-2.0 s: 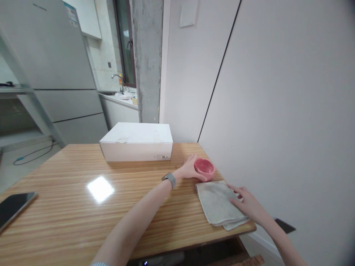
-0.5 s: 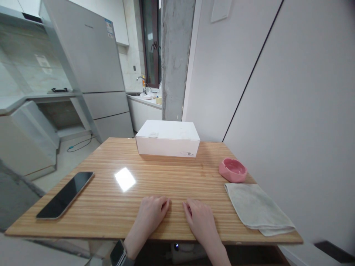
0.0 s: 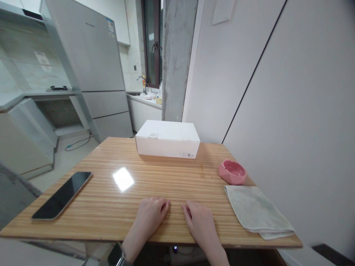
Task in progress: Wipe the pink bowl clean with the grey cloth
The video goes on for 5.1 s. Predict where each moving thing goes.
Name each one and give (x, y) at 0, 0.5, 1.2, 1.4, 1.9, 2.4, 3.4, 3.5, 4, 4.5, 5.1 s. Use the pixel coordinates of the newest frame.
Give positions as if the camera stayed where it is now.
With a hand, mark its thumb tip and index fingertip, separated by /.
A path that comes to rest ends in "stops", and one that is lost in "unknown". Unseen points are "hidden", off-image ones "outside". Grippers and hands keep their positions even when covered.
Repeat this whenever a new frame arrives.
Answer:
pink bowl: (232, 172) (232, 172) (232, 172) (232, 172) (232, 172) (232, 172) (219, 164) (204, 160) (138, 160) stops
grey cloth: (257, 211) (257, 211) (257, 211) (257, 211) (257, 211) (257, 211) (257, 211) (257, 211) (257, 211) (253, 209) (198, 194)
left hand: (168, 200)/(164, 209) (167, 201)/(164, 210) (167, 200)/(164, 209) (167, 201)/(164, 210) (167, 201)/(164, 209) (173, 197)/(169, 204) (227, 174)/(217, 156) (209, 169)/(200, 152) (146, 163)/(133, 155) (142, 162)/(126, 152) (164, 197)/(160, 186)
right hand: (185, 205)/(187, 214) (185, 205)/(186, 214) (186, 205)/(187, 215) (186, 206)/(187, 215) (186, 206)/(186, 215) (187, 206)/(186, 214) (188, 206)/(187, 213) (188, 206)/(187, 213) (223, 201)/(223, 208) (270, 208)/(280, 211) (210, 191)/(210, 189)

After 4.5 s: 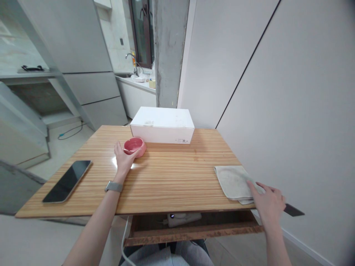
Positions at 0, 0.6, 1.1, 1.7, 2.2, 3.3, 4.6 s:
grey cloth: (237, 183) (191, 175) (124, 184) (113, 186) stops
left hand: (140, 149)/(122, 141) (161, 179)/(158, 170) (119, 183)/(116, 174) (157, 182)/(156, 187) (161, 184)/(159, 190) (161, 185)/(159, 192) (151, 169)/(148, 174)
right hand: (251, 182)/(258, 184) (201, 172)/(201, 171) (186, 185)/(185, 188) (182, 182)/(182, 189) (179, 185)/(181, 191) stops

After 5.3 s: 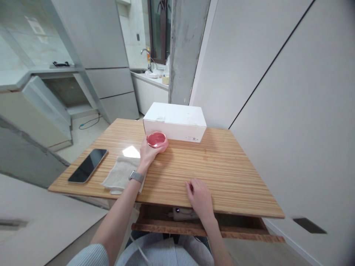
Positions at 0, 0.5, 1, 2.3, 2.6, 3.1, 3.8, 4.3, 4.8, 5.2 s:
pink bowl: (157, 141) (173, 143) hidden (172, 145) (172, 145) (180, 161) (173, 183) (170, 178) (174, 159) (171, 153)
grey cloth: (123, 174) (123, 174) (123, 174) (190, 185) (187, 181) (199, 160) (181, 175) (183, 175) (183, 155) (181, 150)
left hand: (164, 147)/(152, 137) (180, 150)/(171, 138) unknown

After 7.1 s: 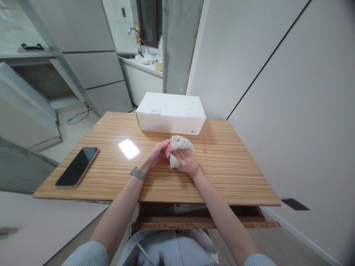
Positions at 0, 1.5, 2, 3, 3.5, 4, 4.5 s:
pink bowl: (169, 150) (171, 154) (170, 152) (173, 153) (172, 153) (178, 150) hidden
grey cloth: (180, 149) (182, 152) (182, 152) (183, 150) (183, 152) (189, 147) (182, 152)
left hand: (170, 142)/(176, 141) (171, 142)/(176, 141) (170, 141)/(177, 141) (174, 143)/(180, 140) (172, 143)/(179, 143) (175, 147)/(181, 144) unknown
right hand: (172, 162)/(170, 152) (174, 164)/(171, 154) (175, 165)/(171, 154) (176, 164)/(173, 154) (176, 166)/(173, 154) (180, 161)/(177, 150) (175, 165)/(171, 155)

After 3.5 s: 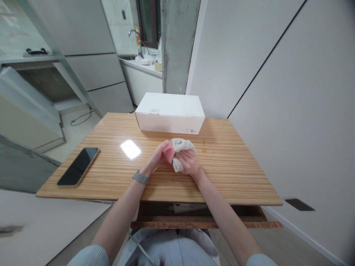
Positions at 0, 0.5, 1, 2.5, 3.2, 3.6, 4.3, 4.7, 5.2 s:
pink bowl: (170, 152) (177, 149) hidden (167, 142) (174, 148) (181, 146) (180, 145) (178, 148) (176, 145)
grey cloth: (181, 151) (188, 146) (180, 151) (196, 142) (188, 144) (194, 141) (192, 144) (191, 146) (190, 143)
right hand: (175, 165)/(171, 154) (179, 160)/(176, 149) (174, 164)/(170, 154) (208, 141)/(201, 135) (188, 141)/(181, 135) (198, 139)/(186, 134) unknown

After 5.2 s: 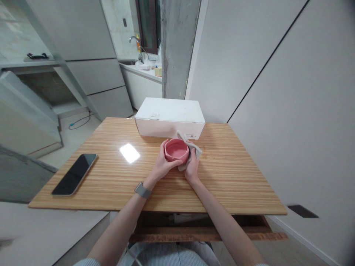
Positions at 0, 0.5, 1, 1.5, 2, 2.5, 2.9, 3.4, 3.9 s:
grey cloth: (190, 149) (192, 150) (196, 149) (190, 150) (192, 148) (183, 169) (189, 151) (191, 157) (215, 174)
left hand: (181, 160)/(170, 140) (180, 161)/(171, 141) (179, 160)/(174, 141) (179, 159)/(170, 140) (181, 162)/(170, 138) (182, 165)/(168, 140) (179, 159)/(164, 141) (173, 154)/(172, 147) (172, 154)/(174, 152)
right hand: (194, 148)/(189, 143) (193, 146)/(184, 144) (199, 148)/(189, 144) (193, 146)/(184, 142) (198, 147)/(188, 143) (189, 146)/(176, 144) (195, 145)/(188, 138) (188, 163)/(188, 154) (237, 175)/(227, 167)

